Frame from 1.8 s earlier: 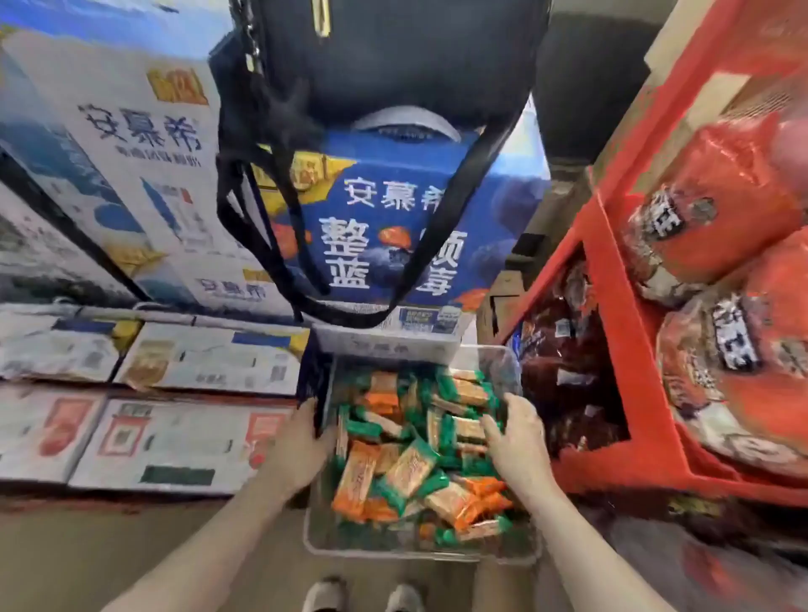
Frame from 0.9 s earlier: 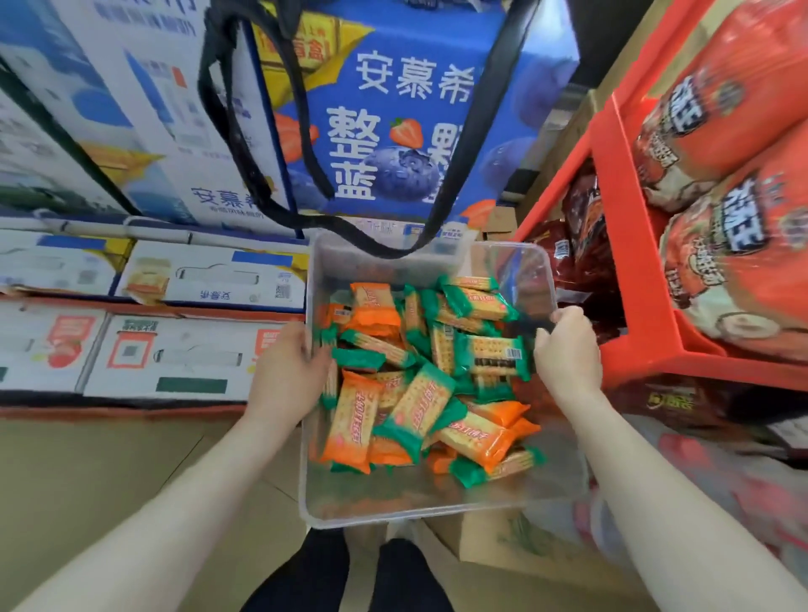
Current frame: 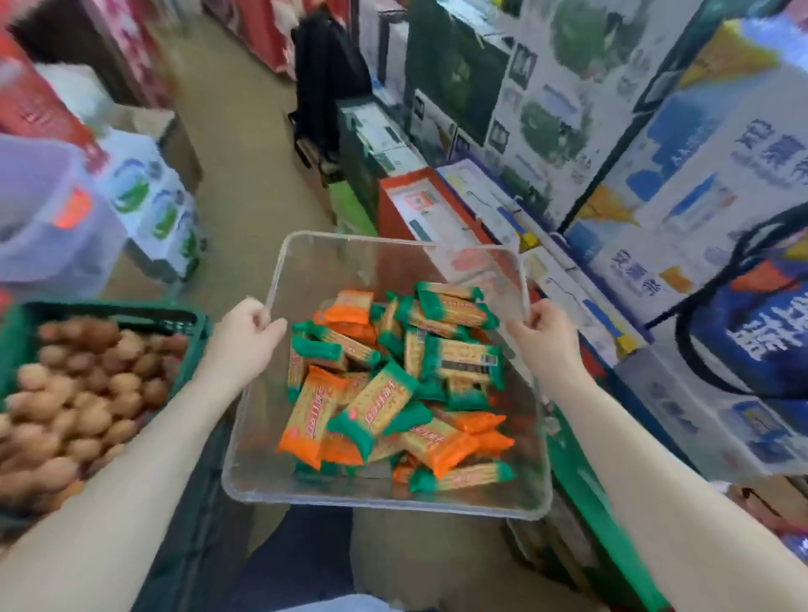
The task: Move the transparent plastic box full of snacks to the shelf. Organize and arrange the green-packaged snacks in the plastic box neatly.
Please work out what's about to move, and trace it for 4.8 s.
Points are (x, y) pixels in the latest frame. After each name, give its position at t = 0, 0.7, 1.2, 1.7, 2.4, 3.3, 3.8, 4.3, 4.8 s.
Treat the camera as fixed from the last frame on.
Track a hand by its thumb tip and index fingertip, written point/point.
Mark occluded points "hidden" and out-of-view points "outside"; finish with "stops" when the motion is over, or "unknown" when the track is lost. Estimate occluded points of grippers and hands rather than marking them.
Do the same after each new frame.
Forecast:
transparent plastic snack box: (394, 376) (293, 123) (251, 47) outside outside outside outside outside outside
green cracker packet: (375, 404) (375, 404) (375, 404) (375, 404) (375, 404) (375, 404) (375, 404) (375, 404) outside
green cracker packet: (463, 362) (463, 362) (463, 362) (463, 362) (463, 362) (463, 362) (463, 362) (463, 362) outside
left hand: (281, 318)/(260, 333) (212, 107)/(201, 110) (181, 40)/(173, 42) outside outside outside outside outside outside
right hand: (509, 319)/(529, 328) (364, 96)/(372, 87) (306, 24)/(311, 20) outside outside outside outside outside outside

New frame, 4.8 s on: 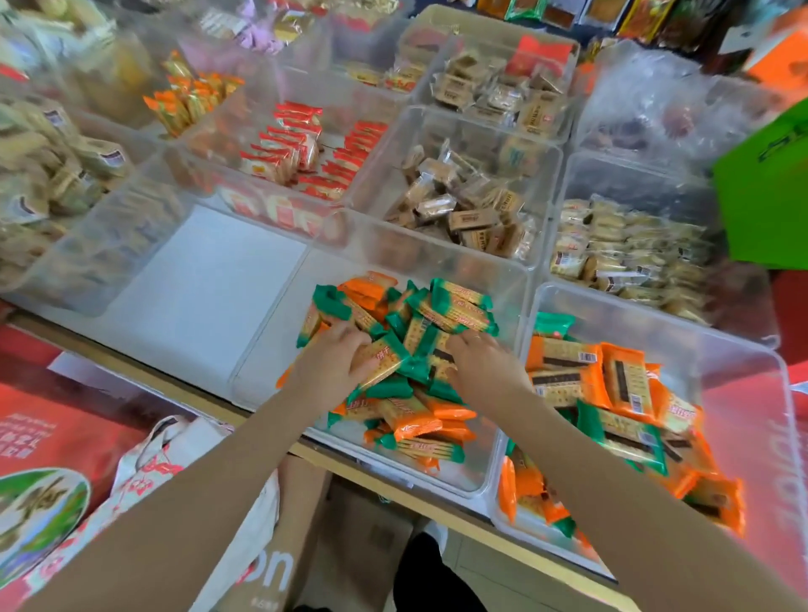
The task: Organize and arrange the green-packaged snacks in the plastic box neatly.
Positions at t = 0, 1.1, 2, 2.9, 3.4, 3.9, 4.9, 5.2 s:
green cracker packet: (375, 362) (540, 384) (567, 486) stops
green cracker packet: (448, 356) (620, 442) stops
orange cracker packet: (563, 355) (563, 355) (563, 354) (346, 359) hidden hidden hidden hidden
orange cracker packet: (626, 381) (626, 381) (643, 388) (422, 361) (423, 354) stops
green cracker packet: hidden (422, 344) (422, 344) (420, 319) (419, 307) (448, 296) (512, 400) (480, 404)
green cracker packet: (460, 307) (460, 307) (460, 307) (451, 306) (446, 306) (547, 278) (576, 395) (576, 395)
left hand: (375, 356)/(370, 332) (599, 437)/(589, 370) (590, 399)/(574, 370) (365, 361)/(360, 361) (428, 314)/(425, 277) (451, 294)/(438, 278) (604, 339)/(594, 348) (578, 368)/(575, 332)
right hand: (451, 359)/(447, 341) (657, 434)/(653, 422) (644, 378)/(651, 363) (426, 313)/(432, 312) (457, 335)/(457, 295) (532, 279)/(543, 266) (619, 405)/(603, 369) (642, 387)/(635, 372)

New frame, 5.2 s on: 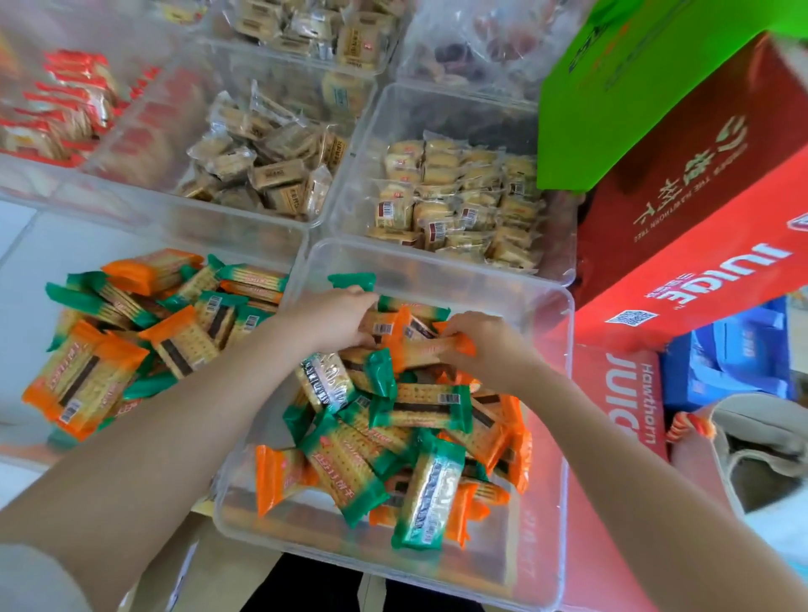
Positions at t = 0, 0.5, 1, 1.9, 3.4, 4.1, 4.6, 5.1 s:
orange cracker packet: (384, 328) (326, 302) (101, 376) (102, 384) stops
orange cracker packet: (432, 351) (385, 253) (228, 361) (265, 381) stops
green cracker packet: hidden (109, 300) (109, 300) (133, 310) (319, 393) stops
green cracker packet: hidden (237, 282) (237, 282) (227, 277) (405, 311) stops
orange cracker packet: hidden hidden hidden hidden (374, 329) (313, 293) (94, 352) (108, 332)
orange cracker packet: hidden hidden hidden hidden hidden (401, 281) (160, 386) (165, 386)
left hand: (376, 334)/(382, 293) (310, 305)/(311, 271) (74, 367)/(90, 353) (73, 342)/(110, 306) (357, 314)/(384, 318) (308, 301)/(303, 280) (83, 359)/(82, 343) (171, 277)/(186, 269)
right hand: (440, 346)/(439, 330) (396, 250)/(394, 264) (207, 349)/(232, 351) (251, 280)/(251, 270) (424, 337)/(399, 319) (412, 267)/(417, 260) (191, 354)/(229, 354) (250, 330)/(260, 321)

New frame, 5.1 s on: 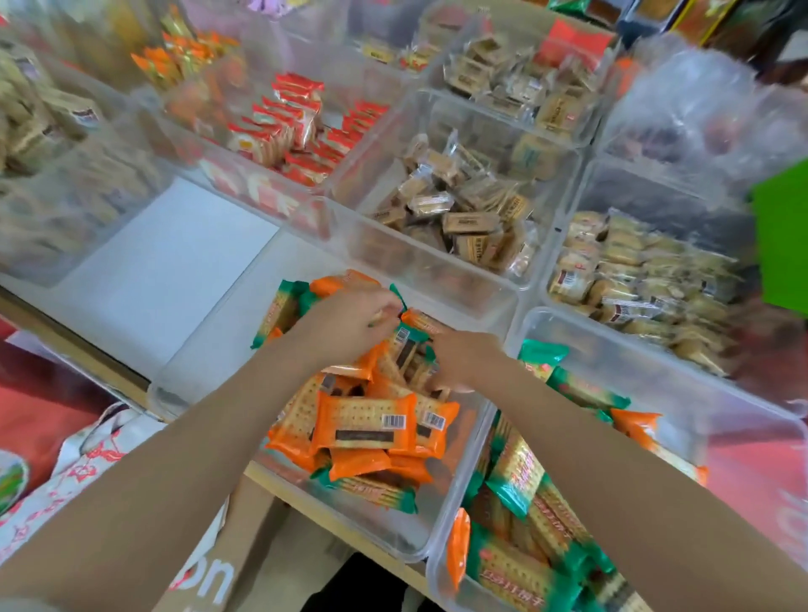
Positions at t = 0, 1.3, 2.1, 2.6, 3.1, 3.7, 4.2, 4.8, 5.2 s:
green cracker packet: (407, 343) (568, 433) (599, 429) (599, 429) hidden hidden hidden hidden hidden
orange cracker packet: (461, 546) (461, 546) (465, 546) (502, 566) (361, 402) (347, 421) stops
orange cracker packet: hidden hidden (652, 529) (645, 527) (511, 426) (412, 362) (426, 364) stops
green cracker packet: hidden hidden hidden hidden hidden (381, 317) (369, 314) (397, 307) (419, 330)
green cracker packet: hidden hidden hidden hidden hidden hidden (314, 321) (330, 325) (331, 328)
left hand: (399, 314)/(403, 305) (601, 469)/(585, 429) (490, 537)/(501, 480) (520, 567)/(517, 509) (364, 423)/(343, 376) (317, 377)/(321, 345) (334, 351)/(344, 346) (330, 322)/(335, 299) (334, 324)/(332, 310)
right hand: (430, 373)/(441, 366) (647, 466)/(639, 446) (636, 462)/(660, 449) (640, 526)/(664, 494) (536, 431)/(556, 426) (419, 348)/(426, 352) (387, 322)/(359, 304) (399, 298)/(403, 287) (426, 316)/(422, 306)

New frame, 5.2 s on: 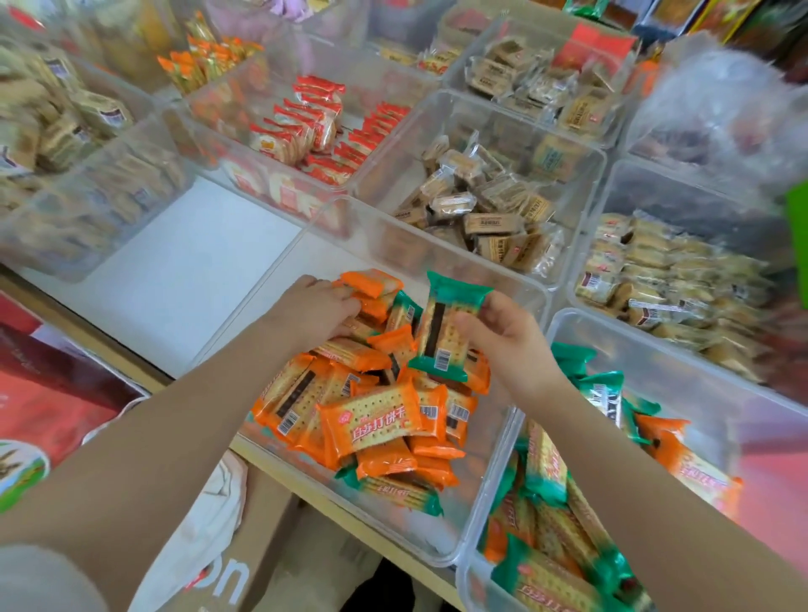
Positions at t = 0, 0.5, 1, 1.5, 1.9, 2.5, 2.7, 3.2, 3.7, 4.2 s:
green cracker packet: (448, 327) (583, 479) (602, 486) stops
green cracker packet: (353, 326) (515, 412) (550, 524) (540, 525) stops
orange cracker packet: (698, 474) (698, 474) (686, 469) (697, 443) (627, 432) (440, 346) (389, 346) (420, 367) stops
orange cracker packet: hidden hidden hidden hidden (689, 468) (628, 405) (522, 348) (439, 345) (452, 340) (465, 334)
green cracker packet: (303, 309) (303, 309) (303, 309) (303, 309) (303, 309) (303, 309) (303, 309) (307, 297) (317, 301) (340, 306)
left hand: (356, 322)/(354, 308) (515, 419)/(504, 384) (544, 517)/(569, 497) (738, 473)/(704, 401) (644, 418)/(643, 404) (461, 349)/(437, 325) (387, 337)/(378, 341) (309, 320)/(307, 286) (316, 308)/(312, 298) (337, 307)/(333, 287)
right hand: (454, 313)/(450, 303) (571, 449)/(579, 450) (720, 508)/(704, 469) (716, 466)/(731, 480) (684, 444)/(688, 457) (610, 376)/(619, 341) (511, 315)/(515, 288) (419, 306)/(402, 292) (403, 327)/(374, 326) (411, 309)/(396, 302)

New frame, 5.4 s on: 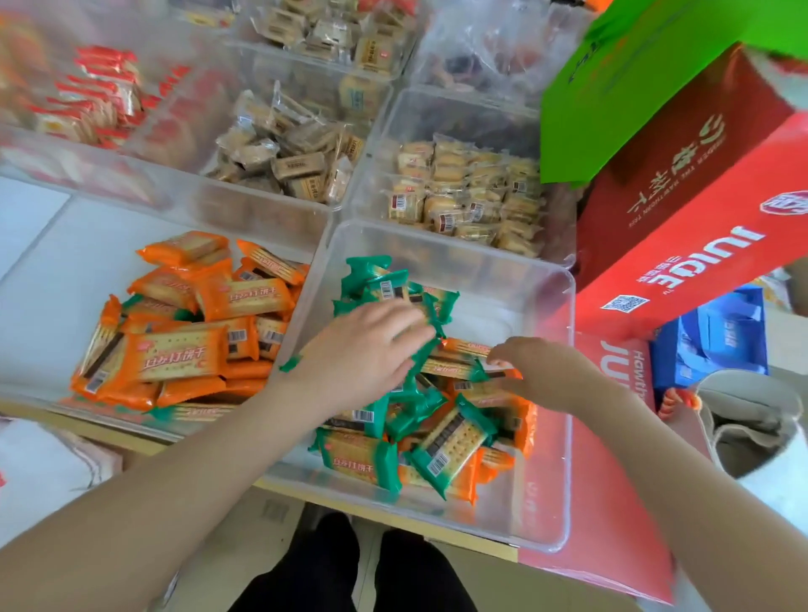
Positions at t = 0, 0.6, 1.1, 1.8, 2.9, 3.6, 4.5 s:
orange cracker packet: (495, 391) (510, 390) (403, 337) (207, 299) hidden hidden hidden
orange cracker packet: (465, 350) (465, 350) (456, 346) (352, 283) (173, 328) (237, 337) (237, 337)
left hand: (401, 366)/(423, 331) (476, 393)/(470, 327) (392, 325)/(391, 309) (212, 287)/(195, 266) (130, 322)/(125, 289) (102, 332)/(129, 319) (114, 350)/(119, 359)
right hand: (488, 373)/(483, 352) (512, 354)/(507, 356) (469, 342)/(468, 332) (351, 246)/(352, 263) (146, 346)/(141, 304) (142, 316)/(145, 329) (141, 307)/(101, 296)

